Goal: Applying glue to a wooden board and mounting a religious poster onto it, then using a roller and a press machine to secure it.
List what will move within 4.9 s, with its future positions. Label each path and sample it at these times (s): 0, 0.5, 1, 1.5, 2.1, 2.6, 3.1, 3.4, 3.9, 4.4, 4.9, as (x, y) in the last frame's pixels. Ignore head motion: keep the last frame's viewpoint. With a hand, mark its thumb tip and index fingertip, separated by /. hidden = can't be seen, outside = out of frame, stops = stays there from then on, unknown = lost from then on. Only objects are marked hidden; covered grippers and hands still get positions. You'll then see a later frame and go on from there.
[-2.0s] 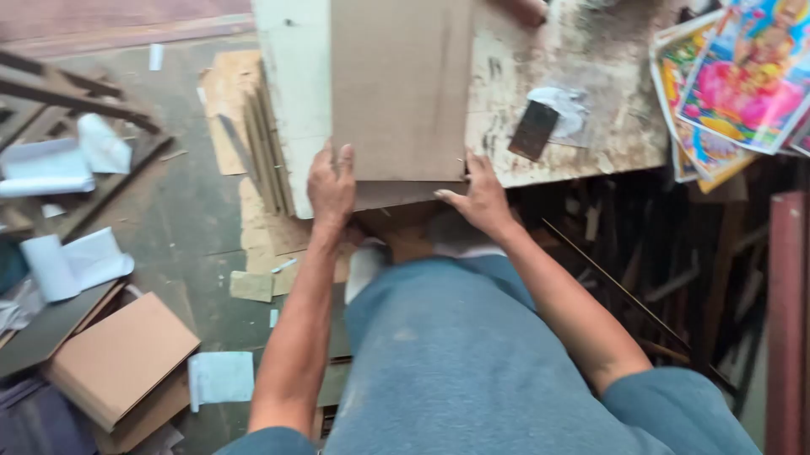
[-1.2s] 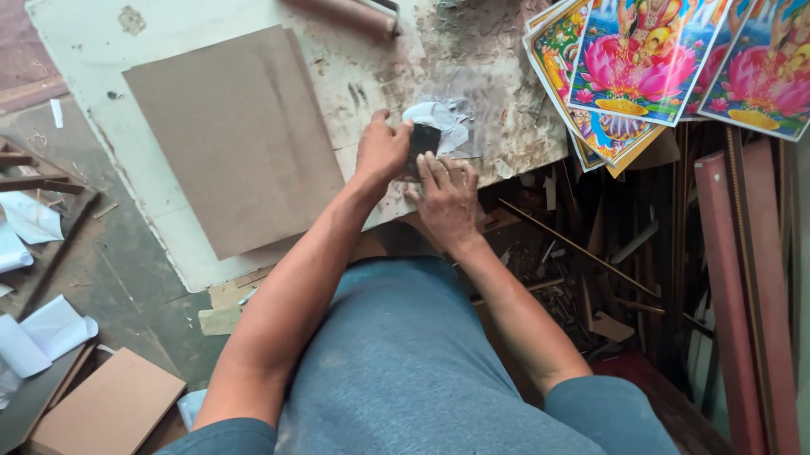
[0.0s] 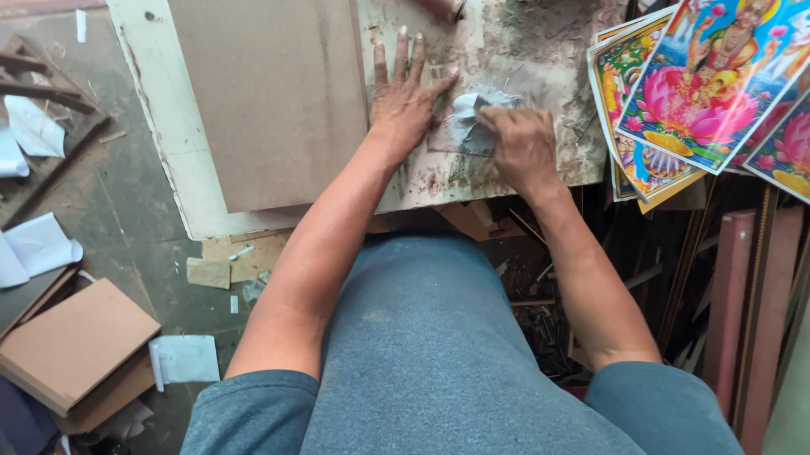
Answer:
brown wooden board: (271, 88) (271, 88) (271, 88) (281, 112) (249, 130) (271, 115) (271, 121) (257, 105) (280, 118) (277, 113) (260, 117)
dark flat glue scraper: (486, 116) (542, 136) (270, 173) (361, 171) (324, 208) (307, 95) (173, 183) (172, 231) (219, 62) (156, 181) (221, 254)
left hand: (439, 118)/(458, 74) (427, 138)/(441, 93) (266, 232)/(226, 184) (268, 213)/(221, 177) (163, 222)/(192, 179) (194, 198)/(241, 160) (194, 205)/(245, 162) (219, 224)/(251, 178) (209, 210)/(261, 171) (195, 209)/(260, 166) (185, 210)/(243, 168)
right hand: (490, 118)/(482, 114) (541, 140)/(533, 125) (295, 188)/(265, 168) (367, 176)/(370, 173) (338, 203)/(331, 185) (302, 98)/(319, 99) (192, 158)/(163, 159) (183, 221)/(160, 206) (228, 70)/(232, 72) (173, 170)/(152, 169) (238, 227)/(219, 213)

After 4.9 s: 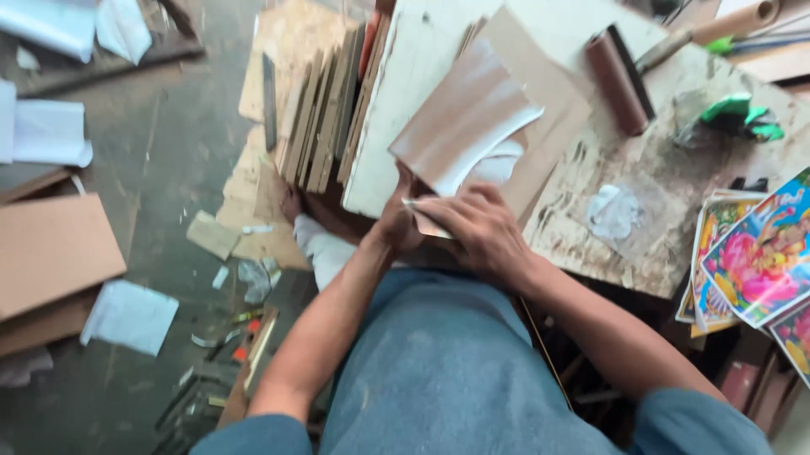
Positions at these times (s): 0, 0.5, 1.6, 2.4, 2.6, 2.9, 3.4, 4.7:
brown wooden board: (494, 124) (488, 117) (497, 105) (496, 115) (493, 121) (494, 123) (500, 134) (479, 158)
dark flat glue scraper: (430, 217) (525, 130) (468, 241) (513, 131) (519, 121) (526, 134) (537, 157) (578, 198)
left hand: (396, 160)/(447, 151) (395, 153)/(446, 144) (420, 153)/(458, 147) (422, 154)/(454, 143) (422, 156)/(454, 144) (423, 158)/(461, 154) (428, 163)/(460, 151) (375, 163)/(431, 150)
right hand: (463, 203)/(460, 184) (537, 166)/(534, 159) (498, 225)/(483, 216) (524, 134)/(505, 120) (535, 137)/(518, 120) (535, 168)/(526, 169) (539, 167)/(529, 154) (596, 197)/(584, 180)

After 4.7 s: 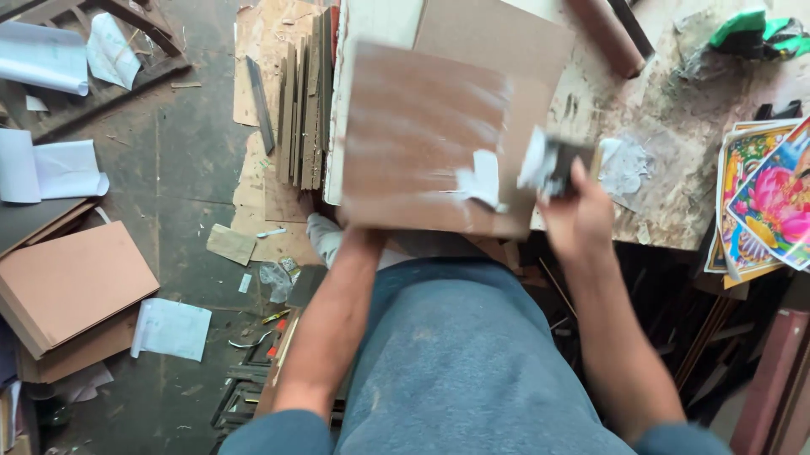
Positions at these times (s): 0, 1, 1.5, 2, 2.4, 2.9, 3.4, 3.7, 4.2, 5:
brown wooden board: (443, 142) (475, 88) (469, 89) (469, 102) (469, 102) (464, 101) (453, 99) (454, 99) (462, 108) (455, 99)
dark flat glue scraper: (559, 167) (410, 131) (392, 168) (441, 83) (477, 98) (442, 200) (444, 227) (460, 228) (497, 221) (504, 224)
left hand: (341, 163)/(397, 141) (376, 161)/(421, 143) (377, 161)/(434, 142) (379, 167)/(431, 140) (381, 164)/(433, 142) (383, 163)/(423, 145) (379, 161)/(418, 135) (389, 164)/(423, 138) (397, 167)/(430, 143) (376, 160)/(418, 142)
right hand: (578, 163)/(564, 146) (423, 140)/(405, 121) (403, 183)/(371, 165) (460, 86)/(438, 69) (480, 107)/(463, 91) (435, 201)/(433, 179) (455, 226)/(442, 213) (481, 213)/(465, 210) (510, 211)/(483, 205) (497, 229)/(494, 216)

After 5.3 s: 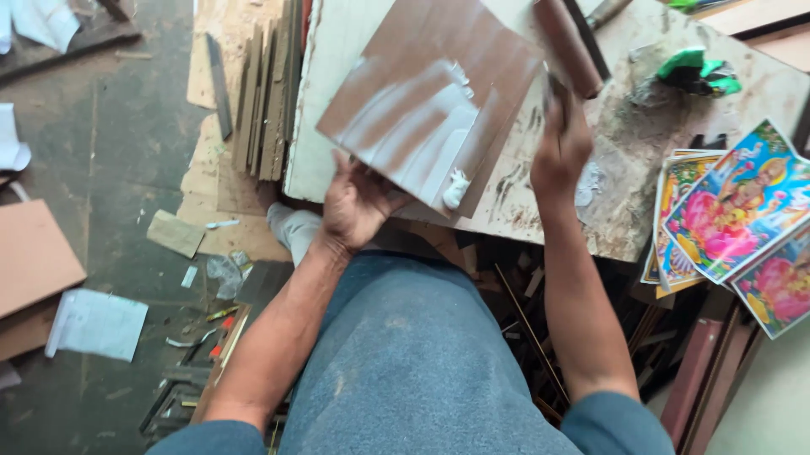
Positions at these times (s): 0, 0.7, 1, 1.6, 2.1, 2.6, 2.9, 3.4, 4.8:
brown wooden board: (430, 95) (450, 99) (445, 106) (438, 100) (429, 105) (434, 105) (438, 103) (445, 97) (456, 107)
dark flat glue scraper: (552, 95) (411, 182) (550, 37) (513, 59) (517, 70) (506, 84) (420, 229) (517, 198) (560, 137)
left hand: (340, 152)/(389, 139) (347, 162)/(407, 161) (343, 161)/(403, 138) (348, 156)/(399, 134) (345, 154)/(398, 135) (350, 153)/(403, 139) (354, 148)/(403, 135) (369, 148)/(400, 133) (379, 153)/(409, 138)
right hand: (556, 105)/(556, 81) (388, 193)/(365, 174) (533, 44)/(539, 37) (510, 58)/(504, 42) (511, 75)/(508, 60) (508, 83)/(501, 72) (441, 205)/(420, 203) (535, 189)/(524, 175) (575, 146)/(575, 123)

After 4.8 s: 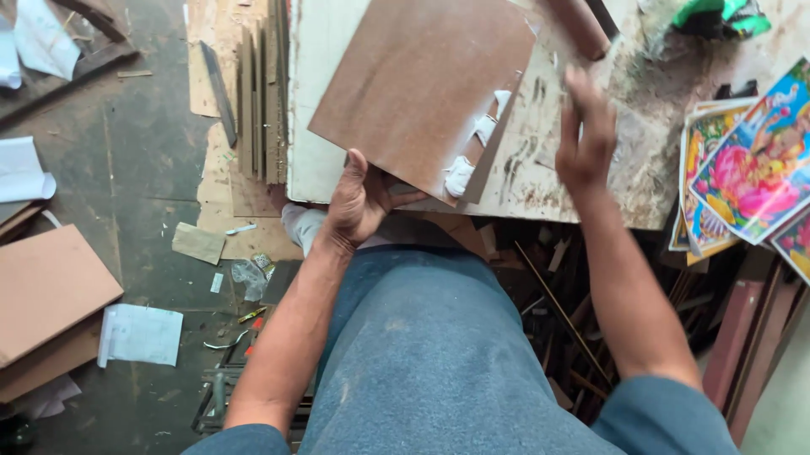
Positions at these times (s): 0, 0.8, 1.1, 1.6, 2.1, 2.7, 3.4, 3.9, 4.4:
brown wooden board: (424, 88) (412, 88) (421, 89) (458, 73) (723, 96) outside stops
dark flat glue scraper: (570, 86) (522, 44) (497, 85) (543, 198) (489, 168) stops
goddess on pink lotus poster: (766, 152) (766, 152) (766, 152) (766, 152) (766, 152) outside outside outside (609, 115)
left hand: (352, 152)/(387, 127) (350, 153)/(381, 126) (356, 156)/(388, 132) (381, 159)/(392, 142) (390, 180)/(395, 192) (390, 226)/(387, 230) (367, 304)/(371, 269) (686, 111)/outside outside
right hand: (568, 103)/(565, 78) (535, 43)/(533, 25) (514, 86)/(497, 80) (574, 195)/(567, 193) (671, 206)/(695, 200) (774, 220)/(784, 223) outside (794, 268)/(809, 257) (702, 207)/(706, 208)

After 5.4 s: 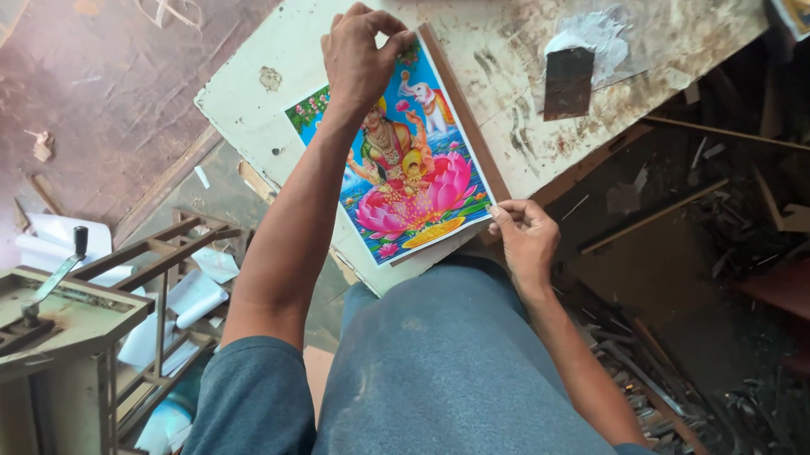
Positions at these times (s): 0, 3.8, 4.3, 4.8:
right hand: (494, 208)/(496, 205) (503, 201)/(510, 204) stops

